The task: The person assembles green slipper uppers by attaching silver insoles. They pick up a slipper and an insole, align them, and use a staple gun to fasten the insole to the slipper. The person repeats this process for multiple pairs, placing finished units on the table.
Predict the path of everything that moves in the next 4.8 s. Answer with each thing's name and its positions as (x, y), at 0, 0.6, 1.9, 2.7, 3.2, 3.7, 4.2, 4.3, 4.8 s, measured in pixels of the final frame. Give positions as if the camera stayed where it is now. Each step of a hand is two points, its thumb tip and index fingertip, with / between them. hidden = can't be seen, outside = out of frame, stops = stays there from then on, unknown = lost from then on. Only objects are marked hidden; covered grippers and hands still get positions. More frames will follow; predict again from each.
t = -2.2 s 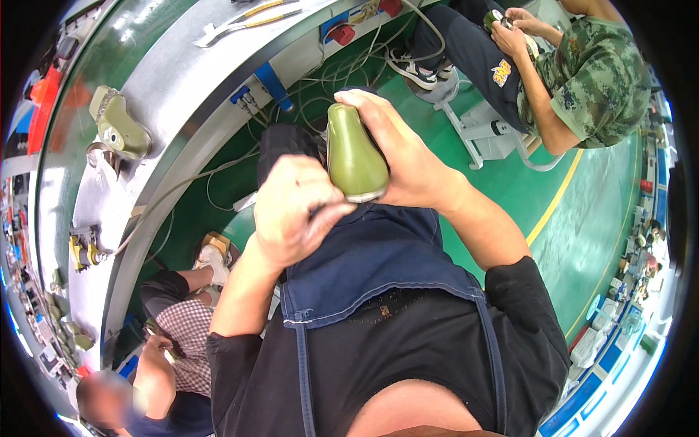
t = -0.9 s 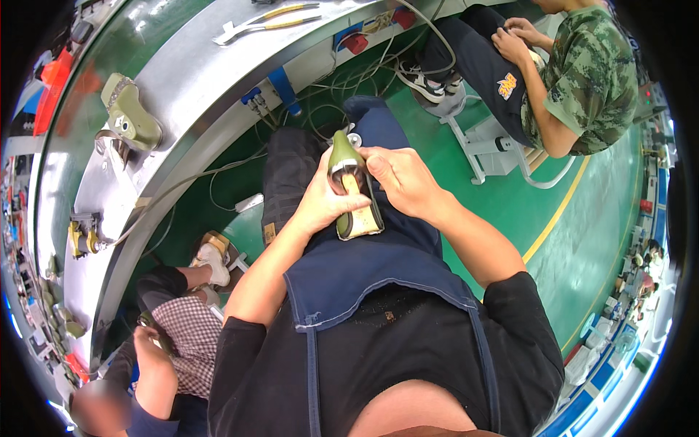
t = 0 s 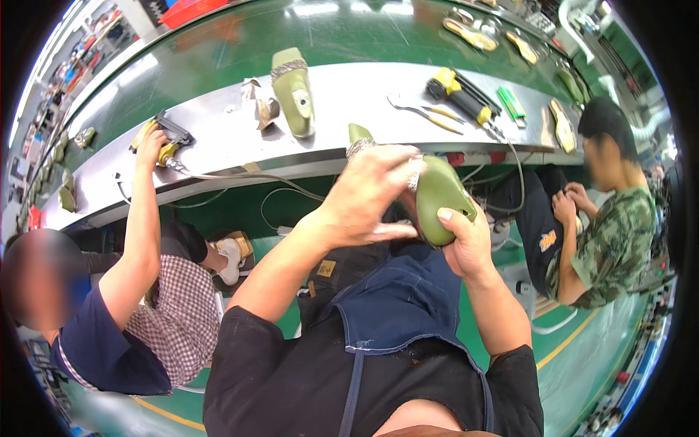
green shoe last with glitter-strap sandal: (426, 191) (349, 82) (360, 84) stops
green shoe last with glitter-strap sandal: (293, 93) (293, 93) (293, 93) (293, 93) (301, 74) (296, 86) (382, 194) (410, 218) (419, 257)
metallic heel strap upper: (262, 107) (262, 91) (312, 102) (318, 106) (309, 105) (346, 158) (389, 223) (408, 235) (428, 224)
left hand: (406, 224)/(416, 164) (284, 102)/(265, 98) (306, 68)/(310, 75) (294, 82)/(272, 64) (311, 83)/(316, 75) (306, 84)/(310, 71) (364, 221)/(380, 161) (393, 243)/(401, 188) (432, 244)/(429, 249)
right hand: (443, 210)/(433, 175) (362, 114)/(377, 80) (325, 136)/(318, 130) (328, 86)/(322, 79) (308, 128)/(310, 118) (284, 121)/(315, 89) (399, 195)/(387, 197) (430, 210)/(414, 219) (435, 228)/(428, 232)

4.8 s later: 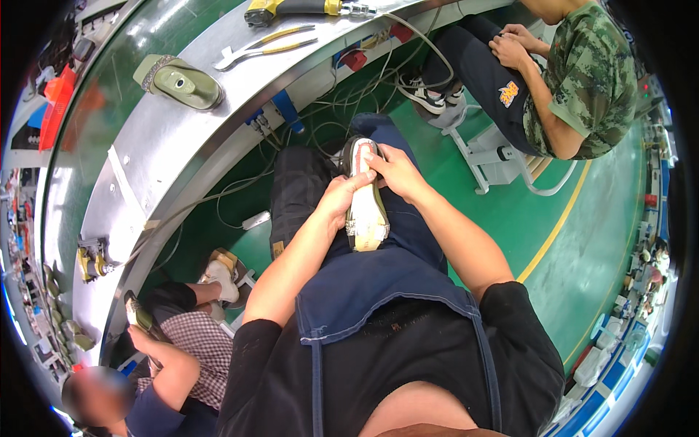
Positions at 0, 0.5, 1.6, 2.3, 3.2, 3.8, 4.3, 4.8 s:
metallic heel strap upper: (351, 156) (351, 150) (356, 142) (356, 142) (357, 140) (352, 147) (359, 153) (360, 152)
left hand: (370, 173)/(374, 177) (336, 153)/(346, 154) (351, 148)/(350, 136) (351, 143)/(351, 135) (351, 144)/(351, 136) (359, 171)/(351, 159) (369, 190)/(359, 180) (369, 189)/(357, 181)
right hand: (364, 154)/(363, 159) (357, 152)/(360, 154) (364, 151)/(362, 135) (362, 147)/(357, 135) (360, 138)/(357, 135) (361, 155)/(364, 158) (351, 181)/(355, 184) (351, 180)/(356, 185)

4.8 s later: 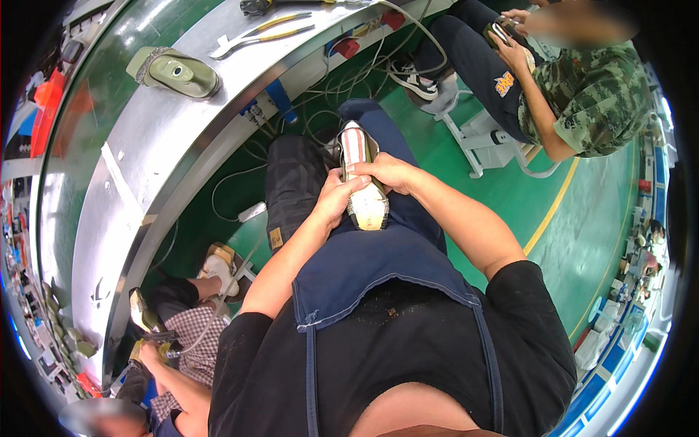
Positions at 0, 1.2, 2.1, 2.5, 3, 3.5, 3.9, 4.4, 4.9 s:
yellow-handled lasting pliers: (258, 35) (275, 56) (378, 155) (378, 152) (381, 151) (380, 160) (381, 159) (381, 158) (380, 167)
left hand: (366, 178)/(354, 169) (374, 181)/(345, 153) (378, 182)/(347, 151) (379, 184)/(348, 152) (379, 182)/(348, 152) (378, 181)/(347, 149) (378, 179)/(347, 149) (379, 179)/(347, 149) (370, 176)/(354, 152)
right hand: (349, 169)/(352, 174) (296, 68)/(292, 41) (406, 157)/(396, 154) (400, 162)/(397, 152) (404, 159)/(396, 149) (408, 164)/(396, 153) (406, 166)/(398, 157) (409, 160)/(400, 153) (406, 169)/(402, 160)

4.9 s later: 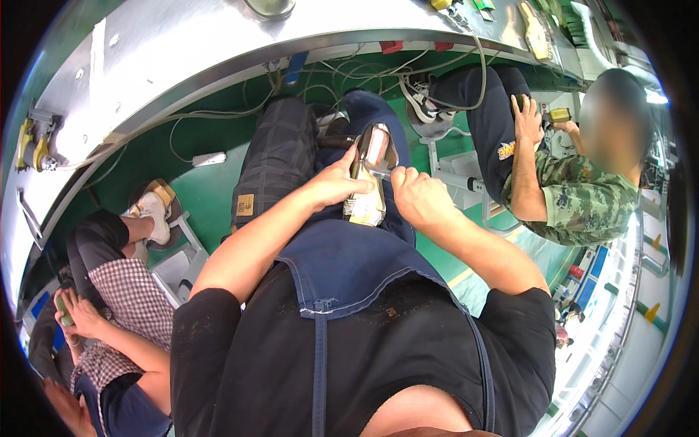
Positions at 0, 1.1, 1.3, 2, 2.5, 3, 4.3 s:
green shoe last with glitter-strap sandal: (369, 176) (366, 171) (367, 171) (366, 184) (367, 178) (369, 160) (368, 167)
yellow-handled lasting pliers: (384, 176) outside hidden hidden hidden hidden (411, 177)
yellow and black pneumatic staple gun: (439, 3) (439, 3) outside (419, 151) (416, 144) (451, 45) hidden
left hand: (374, 182)/(358, 148) (369, 151)/(361, 159) (370, 153)/(358, 158) (372, 154)/(363, 157) (375, 160)/(365, 154) (380, 163)/(368, 152) (390, 97)/(390, 119)
right hand: (407, 188)/(408, 179) outside outside (424, 177)/(418, 162) (430, 170)/(427, 160) (456, 85)/(447, 64) (417, 190)/(416, 180)

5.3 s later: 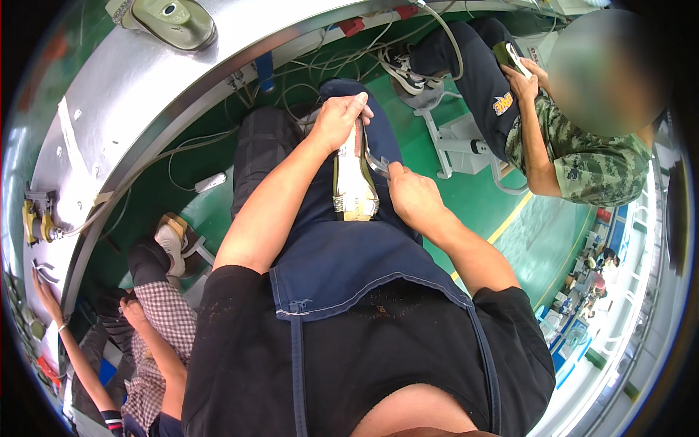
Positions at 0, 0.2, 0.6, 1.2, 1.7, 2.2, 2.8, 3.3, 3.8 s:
green shoe last with glitter-strap sandal: (354, 170) (354, 171) (354, 174) (349, 174) (352, 178) (353, 185) (353, 192) stops
metallic heel strap upper: (362, 139) (362, 140) (361, 143) (347, 134) (351, 140) (354, 145) (354, 151) stops
yellow-handled lasting pliers: (386, 170) (384, 171) (375, 173) (386, 181) outside (395, 35) (412, 171) (450, 120) hidden
yellow and black pneumatic staple gun: hidden hidden hidden hidden outside (388, 57) (416, 192) (444, 146) outside
left hand: (365, 94)/(368, 116) (367, 96)/(369, 117) (365, 108)/(353, 102) (356, 155)/(334, 146) (353, 160)/(336, 150) (357, 169)/(339, 158) (355, 175)/(341, 161) (355, 176)/(344, 158) (358, 183)/(353, 181)
right hand: (391, 181)/(398, 177) (390, 184)/(395, 179) (386, 188)/(389, 182) (394, 188)/(394, 179) outside (403, 96)/(401, 60) (425, 226)/(418, 205) (446, 183)/(441, 156) outside

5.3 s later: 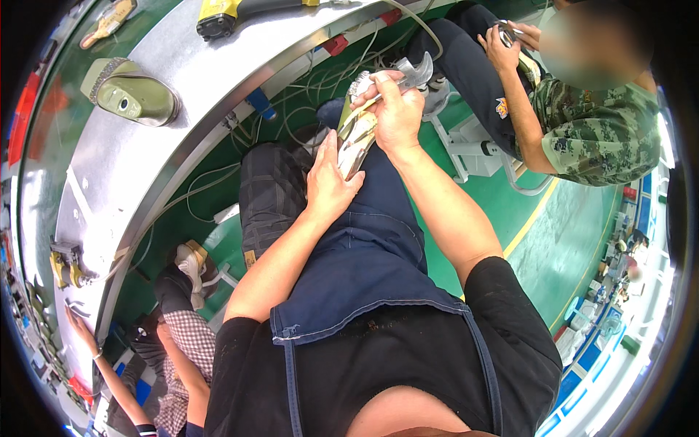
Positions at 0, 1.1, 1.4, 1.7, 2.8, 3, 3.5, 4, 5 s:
green shoe last with glitter-strap sandal: (356, 127) (366, 125) stops
yellow-handled lasting pliers: (391, 85) (400, 169) (393, 164) (382, 151) (387, 170) (387, 170) (376, 157) (376, 158) (392, 168)
left hand: (361, 175)/(329, 131) (360, 175)/(334, 129) (361, 174)/(334, 129) (360, 174)/(335, 129) (358, 175)/(336, 130) (358, 175)/(336, 130) (358, 174)/(337, 130) (357, 172)/(338, 129) (356, 176)/(353, 137)
right hand: (378, 75)/(372, 78) (387, 161)/(389, 159) (385, 165)/(384, 161) (386, 161)/(386, 148) (383, 172)/(384, 166) (384, 170)/(383, 167) (373, 162)/(392, 165) (372, 162)/(391, 168) (377, 155)/(389, 171)

